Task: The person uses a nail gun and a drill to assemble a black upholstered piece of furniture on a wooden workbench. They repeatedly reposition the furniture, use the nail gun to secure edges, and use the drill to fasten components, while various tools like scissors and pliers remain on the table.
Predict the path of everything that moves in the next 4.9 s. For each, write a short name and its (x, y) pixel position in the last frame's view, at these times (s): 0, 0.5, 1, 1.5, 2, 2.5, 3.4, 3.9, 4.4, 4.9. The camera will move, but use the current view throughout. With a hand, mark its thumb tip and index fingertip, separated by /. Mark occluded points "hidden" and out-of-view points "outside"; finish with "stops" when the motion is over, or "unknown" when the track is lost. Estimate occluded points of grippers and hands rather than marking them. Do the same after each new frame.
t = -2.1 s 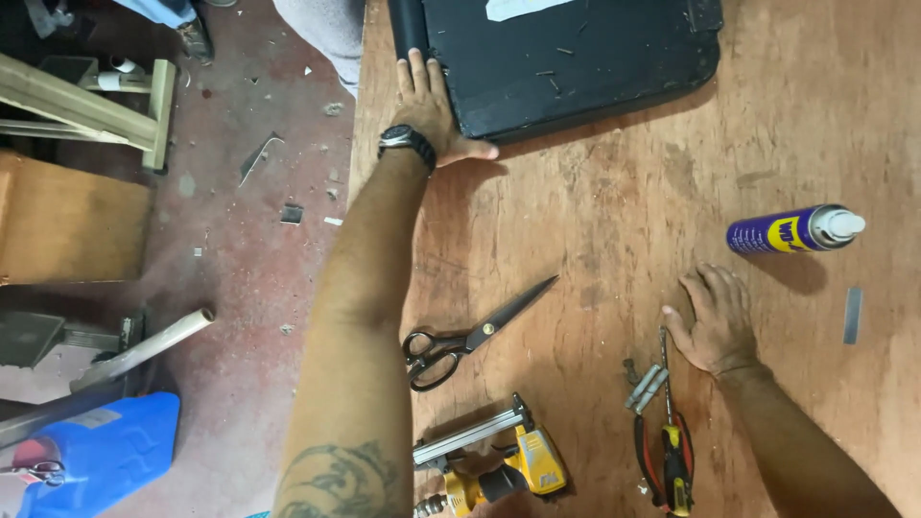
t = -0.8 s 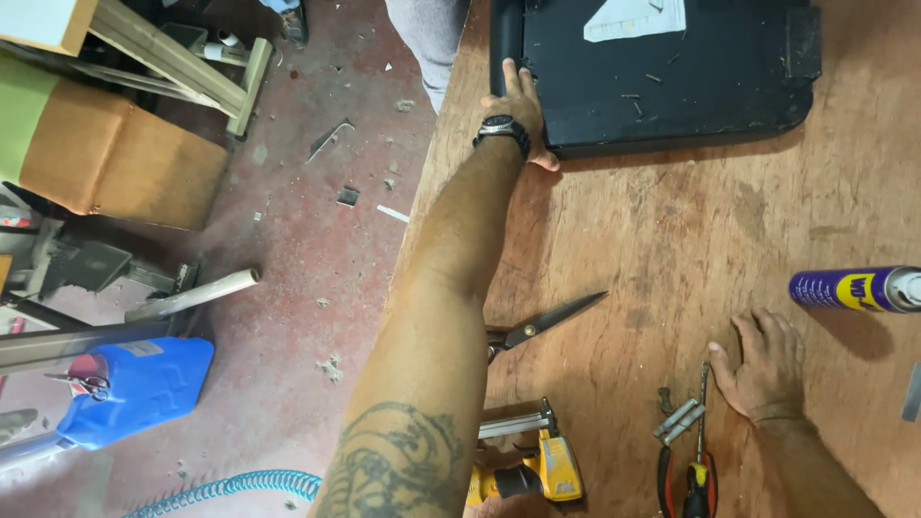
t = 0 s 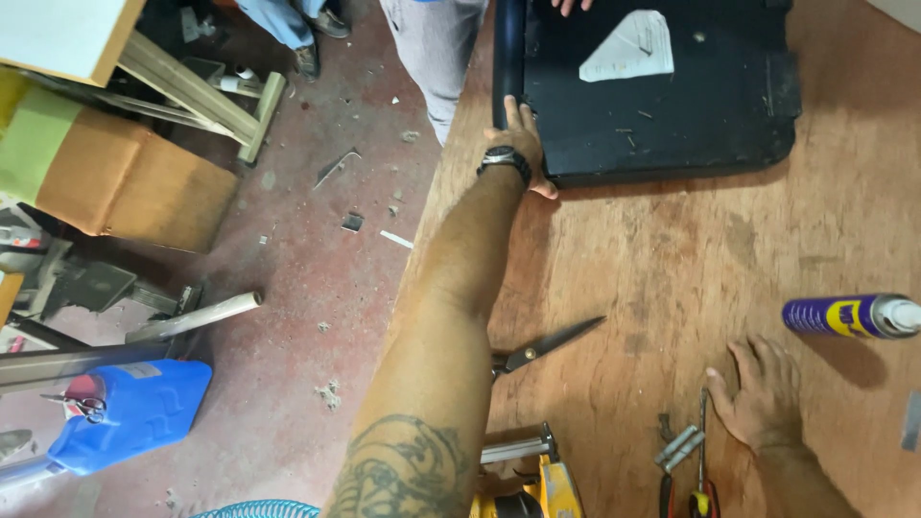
left hand: (558, 203)/(529, 111) (559, 202)/(526, 108) (560, 202)/(534, 114) (561, 203)/(530, 111) (558, 201)/(525, 108) (557, 203)/(523, 111) (513, 116)/(489, 114) (525, 153)/(504, 126) (470, 296)/(414, 245) (473, 318)/(430, 261)

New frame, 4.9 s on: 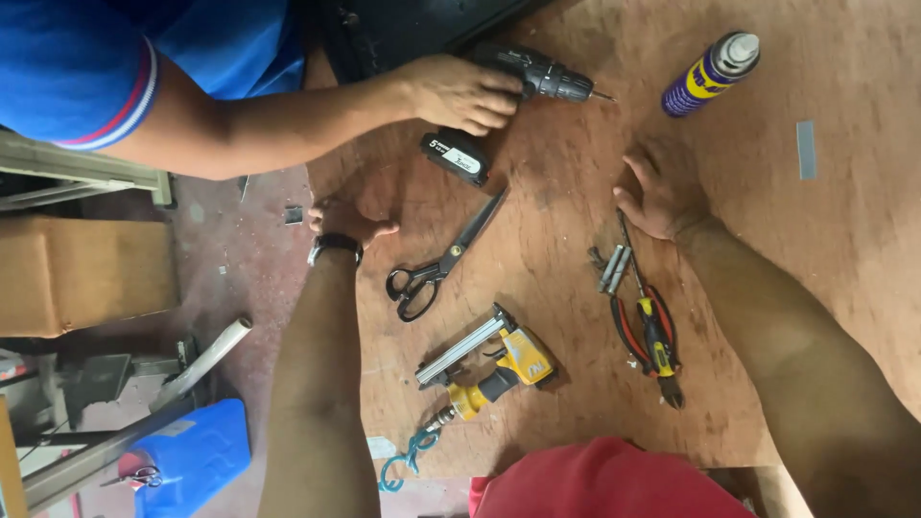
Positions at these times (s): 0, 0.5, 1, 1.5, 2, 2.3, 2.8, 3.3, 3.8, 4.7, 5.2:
left hand: (395, 233)/(336, 201) (396, 225)/(324, 187) (394, 224)/(321, 186) (396, 222)/(319, 186) (398, 223)/(321, 180) (395, 227)/(336, 194) (397, 224)/(356, 213) (408, 235)/(327, 195) (406, 229)/(332, 195) (406, 235)/(343, 203) (404, 230)/(340, 189)

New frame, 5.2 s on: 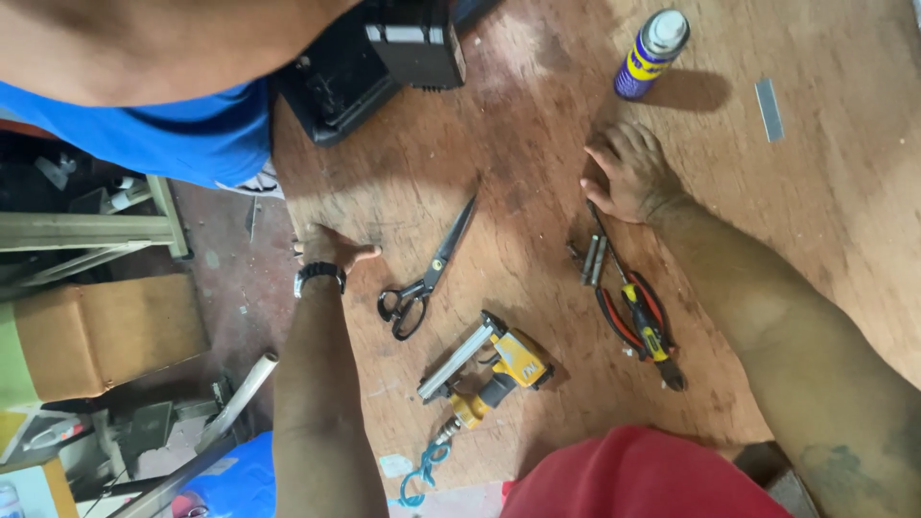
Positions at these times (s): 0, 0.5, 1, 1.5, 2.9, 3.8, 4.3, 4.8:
left hand: (381, 256)/(316, 226) (384, 252)/(307, 222) (439, 173)/(405, 129) (586, 62)/(540, 23) (554, 65)/(517, 29) (405, 274)/(324, 259) stops

